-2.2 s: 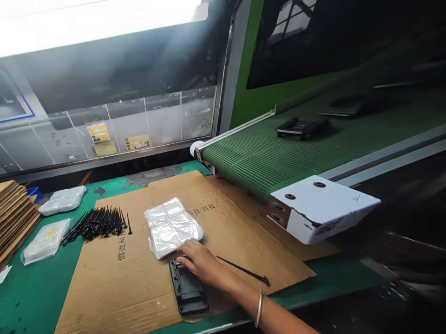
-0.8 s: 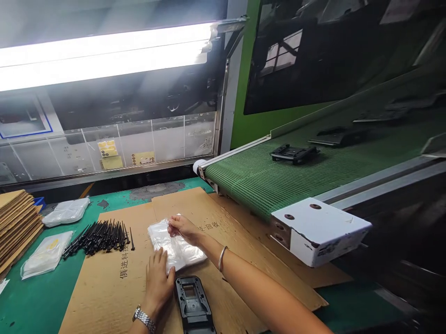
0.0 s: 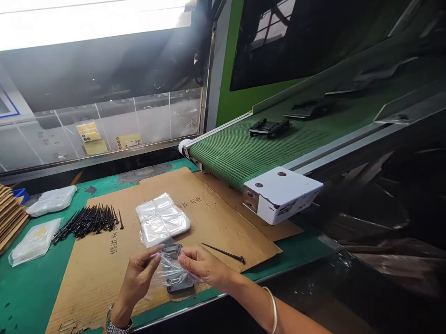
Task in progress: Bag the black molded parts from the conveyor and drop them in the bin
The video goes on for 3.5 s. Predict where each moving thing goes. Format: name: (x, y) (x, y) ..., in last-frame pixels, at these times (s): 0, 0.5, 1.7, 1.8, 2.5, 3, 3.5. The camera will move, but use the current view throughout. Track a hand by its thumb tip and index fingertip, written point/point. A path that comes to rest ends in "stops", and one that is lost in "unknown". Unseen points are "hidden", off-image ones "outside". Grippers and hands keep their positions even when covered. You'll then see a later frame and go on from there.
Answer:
black molded plastic part: (176, 269) (176, 269) (179, 266) (192, 266) (175, 290) (173, 275) (178, 285)
clear plastic bag: (167, 266) (180, 267) (149, 271) (152, 274) (168, 272) (170, 268) (180, 287)
left hand: (159, 254)/(162, 245) (166, 271)/(168, 281) (130, 278)/(132, 271) (132, 278)/(135, 271) (154, 295)/(155, 278) (172, 295)/(178, 280) unknown
right hand: (180, 257)/(190, 266) (173, 289)/(192, 286) (190, 272)/(195, 279) (203, 269)/(207, 276) (189, 296)/(189, 301) (191, 284)/(192, 272) (187, 286)/(187, 275)

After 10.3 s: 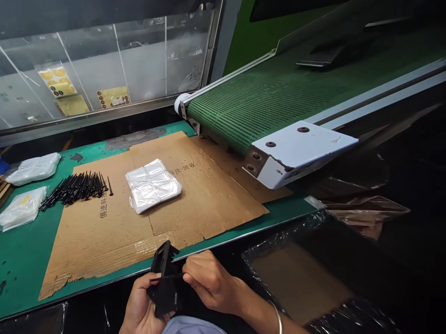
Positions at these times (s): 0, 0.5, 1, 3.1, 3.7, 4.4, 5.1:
black molded plastic part: (164, 278) (164, 284) (168, 287) (157, 274) (162, 289) (165, 289) (147, 298)
thin black plastic stick: (178, 276) (186, 320) (184, 286) hidden hidden hidden (192, 225)
left hand: (165, 277)/(164, 277) (163, 283)/(161, 287) (169, 283)/(166, 277) (152, 261)/(148, 245) (161, 275)/(160, 265) (160, 280)/(153, 248) (152, 277)/(162, 272)
right hand: (186, 274)/(191, 289) (189, 310)/(204, 319) (187, 289)/(191, 307) (195, 284)/(182, 288) (185, 300)/(194, 317) (187, 284)/(191, 311) (196, 225)/(198, 234)

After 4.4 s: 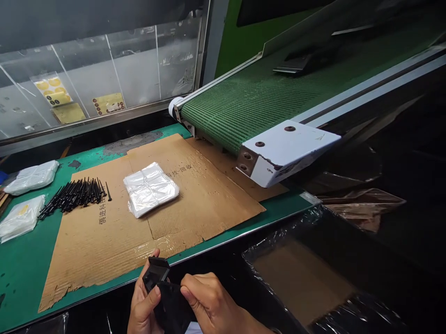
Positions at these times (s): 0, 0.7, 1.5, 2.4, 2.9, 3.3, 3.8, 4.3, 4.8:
black molded plastic part: (164, 293) (145, 303) (154, 263) (158, 235) stops
clear plastic bag: hidden hidden hidden hidden hidden hidden (152, 188) (154, 217) (149, 237)
thin black plastic stick: hidden (189, 226) (199, 210) stops
left hand: (159, 283)/(152, 252) (151, 281)/(162, 275) (158, 273)/(161, 268) (138, 240)/(142, 236) (147, 209)/(136, 193) (147, 210)/(142, 195) (149, 210)/(147, 196) (136, 203)/(137, 197) (139, 225)/(142, 229)
right hand: (184, 286)/(190, 314) (194, 227)/(196, 235) (163, 272)/(154, 253) (141, 199)/(142, 197) (142, 197)/(144, 195) (142, 196)/(144, 194) (136, 179)/(137, 181) (128, 196)/(134, 202) (156, 235)/(171, 236)

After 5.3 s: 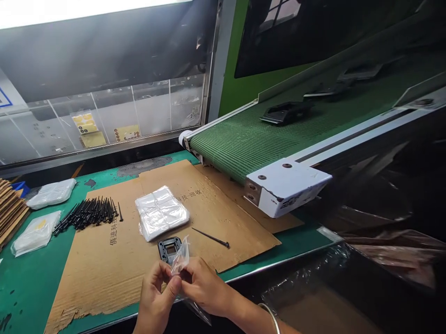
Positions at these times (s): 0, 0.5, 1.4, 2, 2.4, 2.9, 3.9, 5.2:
black molded plastic part: (171, 251) (171, 251) (172, 261) (199, 258) (198, 262) (169, 312) (152, 275) (130, 274)
clear plastic bag: (183, 269) (172, 278) (142, 267) (147, 265) (149, 268) (158, 266) (152, 270) (145, 276)
left hand: (175, 274)/(173, 282) (165, 272)/(155, 264) (125, 272)/(127, 266) (131, 274)/(133, 268) (132, 272)/(136, 267) (141, 273)/(145, 268) (188, 286)/(192, 281) (126, 270)/(126, 263)
right hand: (167, 283)/(180, 285) (173, 255)/(176, 258) (181, 266)/(189, 271) (204, 290)/(204, 285) (201, 294)/(202, 288) (182, 303)/(183, 311) (177, 274)/(183, 248) (183, 281)/(192, 305)

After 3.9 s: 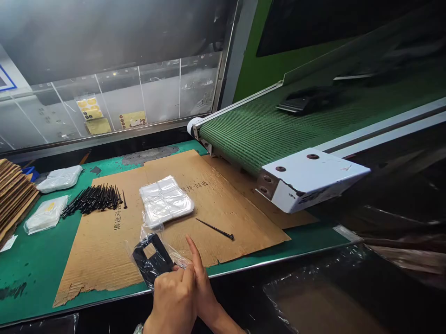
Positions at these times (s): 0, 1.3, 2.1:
black molded plastic part: (155, 261) (133, 258) (136, 259)
clear plastic bag: (155, 256) (148, 261) (150, 268)
left hand: (190, 274)/(194, 269) (130, 254)/(130, 247) (136, 253)/(130, 246)
right hand: (179, 262)/(187, 238) (185, 269)/(193, 292) (184, 298)/(180, 290)

